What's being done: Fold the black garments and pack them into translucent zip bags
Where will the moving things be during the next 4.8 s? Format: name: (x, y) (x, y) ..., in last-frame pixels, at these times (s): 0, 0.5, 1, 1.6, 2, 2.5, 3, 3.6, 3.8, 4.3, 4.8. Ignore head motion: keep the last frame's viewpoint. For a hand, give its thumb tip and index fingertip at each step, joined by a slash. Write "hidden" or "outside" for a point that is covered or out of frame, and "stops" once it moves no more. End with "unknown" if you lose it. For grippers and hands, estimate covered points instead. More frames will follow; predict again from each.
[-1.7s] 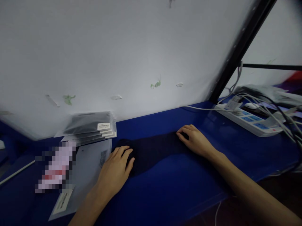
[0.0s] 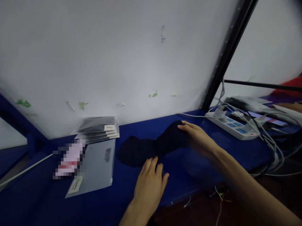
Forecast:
black garment: (153, 148) (138, 157) (160, 154) (165, 155) (172, 169) (148, 159) (142, 157) (140, 149) (141, 150) (143, 149) (135, 147)
translucent zip bag: (95, 166) (95, 166) (95, 166) (102, 163) (128, 142) (128, 143) (126, 141) (135, 135) (136, 137) (136, 139) (134, 137)
left hand: (166, 173)/(162, 165) (170, 179)/(164, 167) (173, 187)/(171, 180) (119, 165)/(119, 162) (135, 149)/(137, 151) (133, 152)/(139, 147) (133, 143)/(134, 144) (129, 147)/(131, 148) (135, 151)/(136, 153) (135, 154)/(137, 155) (122, 147)/(128, 145)
right hand: (177, 126)/(179, 127) (130, 144)/(129, 138) (153, 142)/(148, 137) (169, 142)/(167, 137) (170, 152)/(164, 148) (146, 143)/(142, 140) (138, 162)/(137, 161) (140, 145)/(139, 142) (141, 142)/(140, 144) (145, 158)/(138, 153) (145, 145)/(143, 140)

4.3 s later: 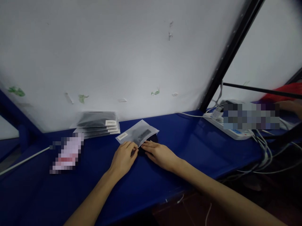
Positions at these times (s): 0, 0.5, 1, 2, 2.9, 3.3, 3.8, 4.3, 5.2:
black garment: (144, 144) (136, 143) (138, 140) (145, 136) (147, 134) (148, 134) (148, 134) (143, 132) (140, 146)
translucent zip bag: (138, 135) (136, 132) (137, 137) (145, 135) (147, 132) (148, 133) (147, 133) (143, 131) (140, 145)
left hand: (136, 150)/(138, 151) (123, 142)/(129, 141) (123, 146)/(125, 142) (131, 150)/(137, 143) (135, 147)/(136, 148) (140, 150)/(141, 152) (140, 148)/(141, 151) (129, 140)/(130, 142) (145, 144)/(148, 132)
right hand: (146, 154)/(139, 148) (147, 141)/(145, 136) (153, 144)/(147, 138) (163, 137)/(156, 132) (146, 148)/(141, 144) (143, 150)/(142, 150) (146, 147)/(143, 147) (161, 131)/(160, 131) (163, 131)/(162, 129)

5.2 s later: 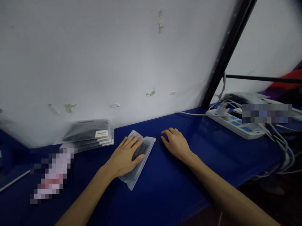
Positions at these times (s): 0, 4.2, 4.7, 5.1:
black garment: (137, 158) (155, 111) stops
translucent zip bag: (137, 158) (155, 111) stops
stack of packed zip bags: (88, 135) hidden (155, 121) (155, 121)
right hand: (163, 136)/(162, 134) (161, 141)/(161, 138) (162, 142)/(161, 139) (162, 143)/(161, 140)

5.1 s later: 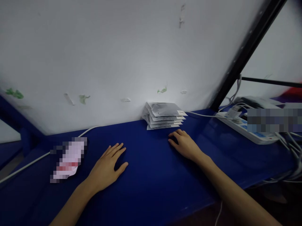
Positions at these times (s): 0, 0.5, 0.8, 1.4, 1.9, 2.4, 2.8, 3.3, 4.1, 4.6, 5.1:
black garment: (164, 109) (164, 109) (162, 111) (126, 158) (131, 167) (128, 168) (130, 171) (131, 171) (132, 171) (155, 148) (149, 150)
translucent zip bag: (164, 108) (164, 108) (162, 110) (125, 158) (131, 166) (127, 168) (130, 170) (130, 171) (131, 170) (127, 168) (106, 167)
left hand: (127, 163)/(126, 149) (128, 163)/(127, 149) (128, 163)/(127, 150) (122, 154)/(125, 144) (134, 166)/(132, 151) (133, 162)/(132, 149) (133, 164)/(132, 150) (132, 164)/(132, 151) (131, 162)/(128, 146) (127, 160)/(124, 145) (120, 158)/(124, 154)
right hand: (169, 140)/(169, 137) (184, 121)/(186, 114) (179, 120)/(179, 114) (125, 192)/(126, 185) (135, 136)/(138, 139) (147, 169)/(151, 176) (160, 155)/(163, 147) (164, 155)/(165, 144) (133, 152)/(137, 150) (158, 138)/(161, 139) (143, 150)/(147, 145)

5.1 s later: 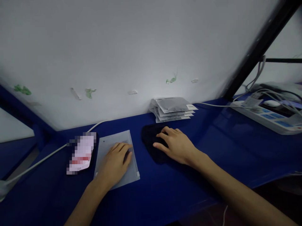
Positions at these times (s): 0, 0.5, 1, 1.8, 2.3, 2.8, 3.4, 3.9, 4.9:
black garment: (160, 143) (159, 145) (162, 146) (162, 144) (162, 139) (163, 137) (163, 137) (163, 137) (164, 135)
translucent zip bag: (117, 160) (109, 158) (109, 161) stops
left hand: (130, 151)/(134, 147) (143, 165)/(147, 154) (148, 167)/(150, 157) (141, 159)/(141, 153) (138, 155)/(139, 148) (136, 154)/(138, 147) (135, 151)/(137, 146) (134, 151)/(137, 147) (134, 132)/(135, 133)
right hand: (154, 143)/(157, 138) (150, 151)/(154, 145) (152, 145)/(155, 144) (191, 131)/(190, 128) (194, 129)/(190, 124) (195, 130)/(191, 123) (196, 130)/(191, 123) (196, 130)/(191, 123) (195, 118)/(193, 117)

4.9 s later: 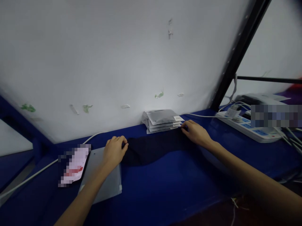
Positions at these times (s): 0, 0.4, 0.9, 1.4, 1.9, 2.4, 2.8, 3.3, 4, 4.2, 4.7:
black garment: (153, 146) (160, 155) (163, 167) (162, 166) (162, 166) (162, 166) (162, 166) (162, 166) (169, 171) (169, 172) (165, 168)
left hand: (126, 144)/(127, 145) (125, 172)/(131, 169) (133, 199)/(135, 191) (132, 199)/(135, 190) (132, 199)/(135, 191) (132, 199)/(135, 192) (132, 200)/(136, 190) (131, 198)/(135, 197) (151, 160)/(152, 157) (147, 149)/(149, 147) (146, 146)/(145, 142)
right hand: (183, 129)/(182, 128) (206, 145)/(199, 140) (207, 172)/(201, 164) (209, 168)/(203, 165) (210, 167)/(203, 165) (207, 166)/(203, 166) (207, 167)/(204, 166) (208, 167)/(206, 169) (190, 149)/(186, 147) (189, 139)/(185, 138) (178, 138)/(174, 135)

